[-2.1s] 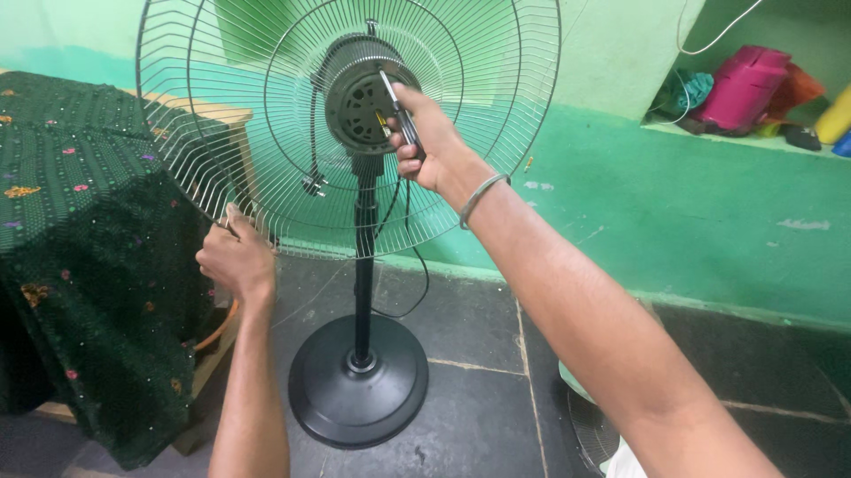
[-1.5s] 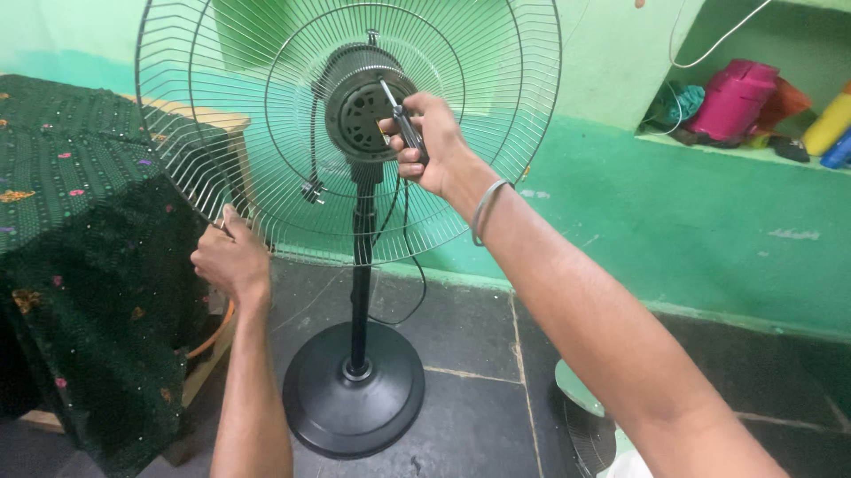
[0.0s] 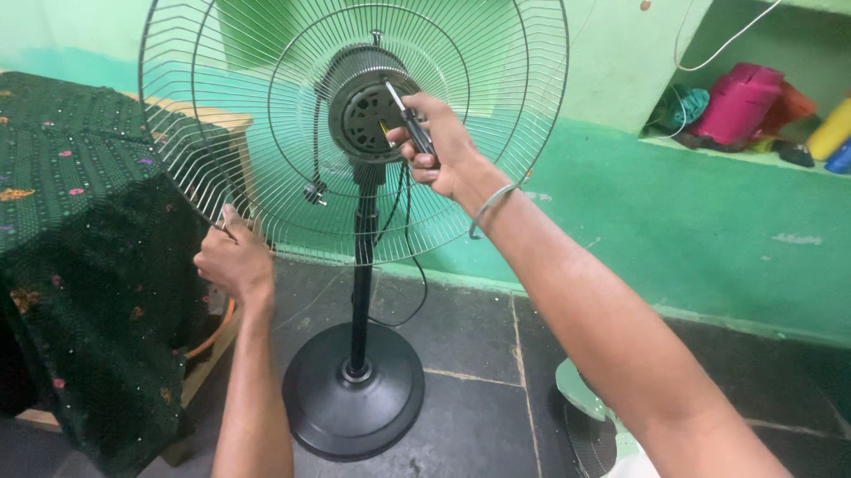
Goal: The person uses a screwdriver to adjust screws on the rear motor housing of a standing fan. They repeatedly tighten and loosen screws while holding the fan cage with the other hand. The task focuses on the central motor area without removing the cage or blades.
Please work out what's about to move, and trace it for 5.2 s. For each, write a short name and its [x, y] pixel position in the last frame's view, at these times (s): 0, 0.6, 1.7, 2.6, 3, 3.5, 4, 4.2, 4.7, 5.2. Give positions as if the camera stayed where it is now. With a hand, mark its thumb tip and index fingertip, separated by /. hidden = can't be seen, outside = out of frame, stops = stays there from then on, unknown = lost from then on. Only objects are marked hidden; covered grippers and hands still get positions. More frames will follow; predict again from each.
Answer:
black-handled screwdriver: [411, 122] [408, 128] [405, 130] [410, 129] [409, 129] [415, 134] [424, 117] [423, 89] [402, 66] [406, 73]
left hand: [227, 205]/[244, 226] [231, 207]/[248, 235] [229, 209]/[251, 239] [228, 210]/[252, 236] [228, 209]/[250, 240] [228, 211]/[253, 242] [230, 208]/[247, 233] [232, 209]/[245, 235] [211, 205]/[231, 240] [202, 200]/[226, 227]
right hand: [409, 102]/[400, 134] [405, 107]/[398, 135] [411, 104]/[398, 140] [405, 101]/[400, 131] [404, 103]/[396, 130] [398, 103]/[400, 133] [395, 94]/[398, 101] [386, 84]/[394, 96] [380, 75]/[396, 80] [387, 71]/[390, 98]

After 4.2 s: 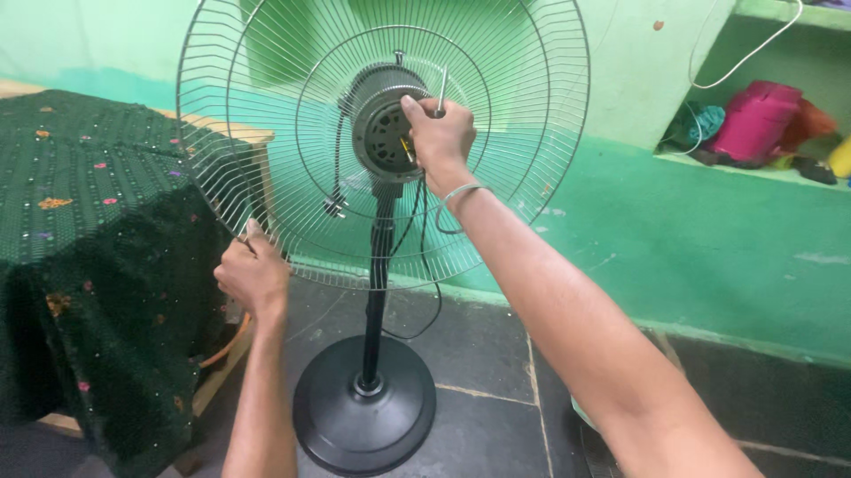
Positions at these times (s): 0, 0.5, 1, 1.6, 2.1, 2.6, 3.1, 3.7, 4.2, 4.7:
black-handled screwdriver: [440, 106] [420, 84] [424, 91] [424, 86] [426, 86] [417, 86] [421, 101] [408, 295] outside [364, 474]
silver wire rear fan cage: [386, 114] [383, 118] [382, 117] [375, 116] [383, 117] [378, 115] [382, 114] [389, 139] [410, 217] [399, 246]
left hand: [251, 219]/[263, 244] [232, 215]/[249, 249] [224, 209]/[245, 236] [220, 214]/[225, 226] [235, 229]/[247, 211] [234, 227]/[236, 208] [233, 224]/[239, 211] [232, 225]/[240, 211] [259, 232]/[267, 220] [292, 216]/[300, 210]
right hand: [404, 101]/[412, 113] [398, 92]/[414, 97] [406, 89]/[408, 114] [403, 90]/[410, 109] [405, 87]/[411, 109] [401, 91]/[419, 103] [396, 102]/[409, 107] [390, 296]/[381, 296] outside outside

